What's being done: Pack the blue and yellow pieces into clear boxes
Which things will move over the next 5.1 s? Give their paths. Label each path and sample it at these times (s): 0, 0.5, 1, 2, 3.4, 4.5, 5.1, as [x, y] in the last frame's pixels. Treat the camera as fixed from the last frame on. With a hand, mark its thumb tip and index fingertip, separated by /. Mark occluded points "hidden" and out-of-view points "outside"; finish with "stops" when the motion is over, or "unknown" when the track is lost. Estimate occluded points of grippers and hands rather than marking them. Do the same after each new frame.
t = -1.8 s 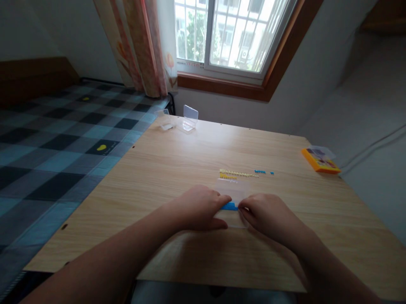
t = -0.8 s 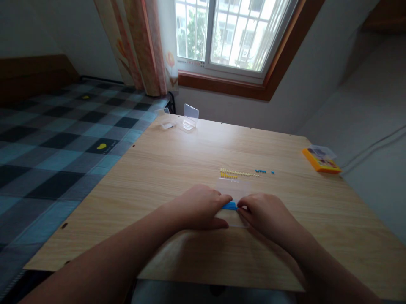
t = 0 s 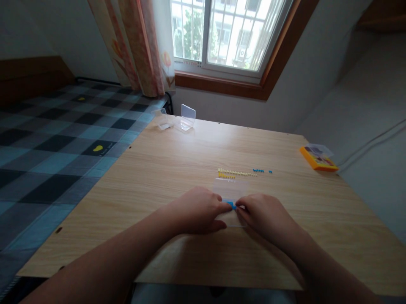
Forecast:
left hand: [222, 227]/[226, 214] [222, 224]/[223, 218] [222, 222]/[227, 218] [226, 228]/[230, 213] [228, 232]/[233, 212] [208, 166]/[209, 163] [205, 164]/[208, 159]
right hand: [241, 209]/[239, 214] [243, 207]/[242, 215] [242, 208]/[243, 216] [242, 205]/[243, 214] [242, 205]/[242, 214] [257, 169]/[252, 166] [254, 163]/[250, 167]

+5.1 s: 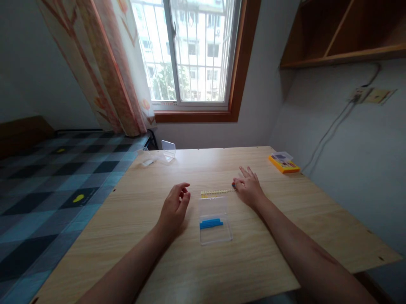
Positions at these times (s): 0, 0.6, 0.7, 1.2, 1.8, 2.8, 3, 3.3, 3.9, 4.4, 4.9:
small blue piece: hidden [253, 181] [253, 181] hidden hidden hidden hidden hidden hidden [220, 235] [221, 237]
left hand: [187, 192]/[190, 187] [180, 185]/[185, 182] [173, 182]/[181, 182] [184, 187]/[186, 186] [204, 215]/[206, 203] [205, 229]/[209, 211] [205, 230]/[208, 213] [204, 229]/[207, 211] [203, 222]/[208, 211] [202, 225]/[208, 214] [201, 226]/[209, 214]
right hand: [234, 180]/[232, 184] [257, 178]/[254, 177] [257, 180]/[253, 178] [256, 179]/[255, 179] [229, 222]/[226, 228] [220, 234]/[227, 242] [219, 233]/[225, 241] [218, 233]/[223, 240] [219, 232]/[226, 240] [223, 230]/[224, 238] [229, 237]/[229, 245]

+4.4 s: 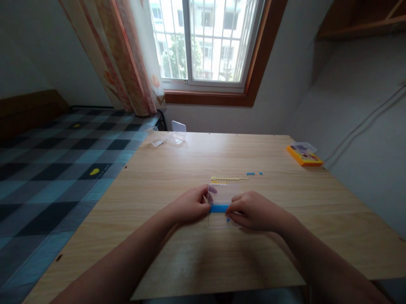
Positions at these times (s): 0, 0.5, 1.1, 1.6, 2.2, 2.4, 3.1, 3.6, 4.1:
small blue piece: [228, 220] [230, 223] [235, 212] [234, 209] [233, 209] [233, 208] hidden hidden hidden
right hand: [233, 216]/[232, 223] [239, 223]/[237, 231] [240, 214]/[243, 222] [239, 212]/[245, 221] [237, 212]/[241, 221] [238, 213]/[241, 221] [272, 161]/[266, 161] [265, 171]/[262, 171] [256, 173]/[253, 172]

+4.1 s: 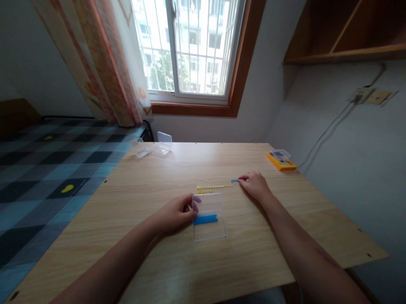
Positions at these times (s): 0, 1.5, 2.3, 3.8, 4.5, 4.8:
small blue piece: [239, 180] hidden hidden [216, 235] [219, 227] [220, 224]
left hand: [196, 215]/[198, 211] [198, 217]/[201, 211] [195, 231]/[197, 191] [197, 221]/[198, 217] [196, 230]/[199, 225] [196, 231]/[199, 226]
right hand: [241, 180]/[239, 180] [224, 229]/[222, 235] [221, 230]/[223, 237] [228, 230]/[226, 238] [230, 232]/[231, 239] [229, 228]/[230, 234]

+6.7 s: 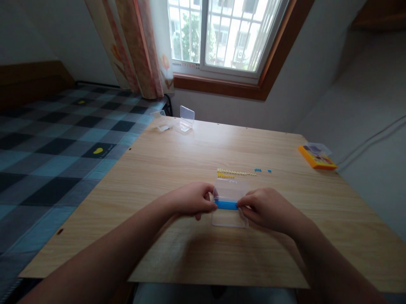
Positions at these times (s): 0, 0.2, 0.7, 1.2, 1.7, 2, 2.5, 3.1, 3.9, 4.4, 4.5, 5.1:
left hand: [214, 211]/[217, 206] [214, 211]/[216, 206] [214, 211]/[216, 206] [214, 212]/[216, 206] [214, 211]/[216, 206] [215, 211]/[213, 206] [220, 220]/[223, 223] [221, 218]/[224, 220] [218, 216]/[221, 221] [216, 218]/[215, 226] [217, 217]/[215, 224] [206, 169]/[193, 181]
right hand: [245, 210]/[243, 216] [245, 209]/[242, 216] [245, 209]/[241, 216] [246, 209]/[241, 214] [244, 209]/[244, 215] [242, 211]/[245, 218] [243, 211]/[245, 217] [241, 210]/[243, 217] [238, 208]/[242, 215] [236, 209]/[241, 216] [236, 208]/[242, 217] [245, 188]/[254, 203]

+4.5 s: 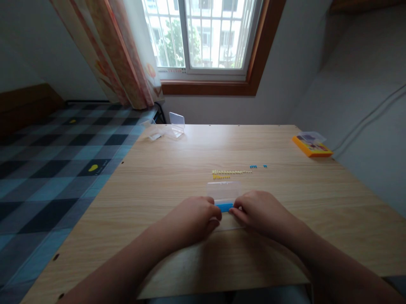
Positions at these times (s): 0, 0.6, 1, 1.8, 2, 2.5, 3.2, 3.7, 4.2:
small blue piece: [256, 166] [256, 166] [256, 166] [251, 166] [263, 164] hidden hidden hidden [234, 218]
left hand: [214, 221]/[213, 229] [198, 174]/[186, 188] [194, 171]/[184, 182] [196, 174]/[185, 183] [196, 174]/[186, 183] [197, 174]/[186, 184] [207, 192]/[199, 192] [208, 203]/[199, 206] [210, 205]/[203, 207]
right hand: [234, 209]/[241, 217] [239, 188]/[251, 202] [257, 162]/[252, 161] [253, 165]/[246, 162] [266, 161]/[259, 159] [269, 158]/[269, 158] [243, 199]/[241, 203] [237, 217]/[236, 224] [245, 219]/[240, 227]

